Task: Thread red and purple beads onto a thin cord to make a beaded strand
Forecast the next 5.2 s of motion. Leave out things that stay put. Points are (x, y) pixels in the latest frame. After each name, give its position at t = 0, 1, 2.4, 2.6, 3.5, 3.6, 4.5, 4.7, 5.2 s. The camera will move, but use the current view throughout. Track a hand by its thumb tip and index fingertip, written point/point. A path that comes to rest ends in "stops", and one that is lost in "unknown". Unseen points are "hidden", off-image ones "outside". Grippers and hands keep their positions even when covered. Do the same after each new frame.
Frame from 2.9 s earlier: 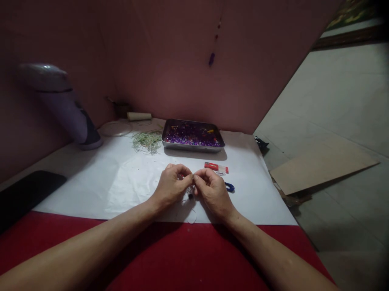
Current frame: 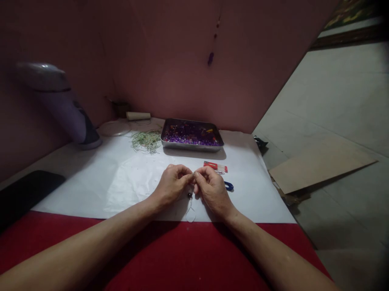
left hand: (193, 175)/(193, 181) (192, 170)/(190, 174) (192, 170)/(190, 173) (191, 170)/(189, 172) (192, 171)/(191, 171) (192, 172)/(191, 171) (192, 171)/(191, 171) (192, 170)/(191, 174) (193, 170)/(191, 177)

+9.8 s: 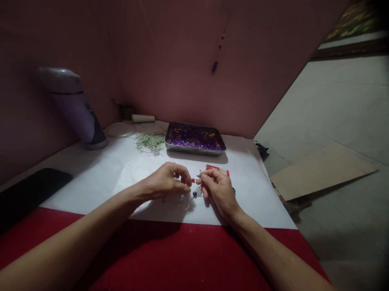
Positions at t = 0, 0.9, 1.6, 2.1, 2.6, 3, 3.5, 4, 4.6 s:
beaded cord strand: (198, 190) (199, 191) (199, 192) (187, 184) (190, 184) (201, 166) (202, 161) (203, 160) (197, 163)
left hand: (191, 188)/(190, 187) (188, 202)/(188, 202) (187, 191)/(187, 192) (193, 170)/(190, 168) (193, 164)/(197, 178) (192, 171)/(202, 179) (196, 179)/(196, 180) (196, 180)/(196, 179) (188, 163)/(192, 161)
right hand: (201, 173)/(203, 177) (200, 174)/(202, 179) (201, 175)/(202, 180) (193, 180)/(190, 172) (196, 155)/(198, 160) (209, 133)/(210, 136) (213, 128)/(215, 131) (214, 127)/(216, 131) (205, 136)/(206, 139)

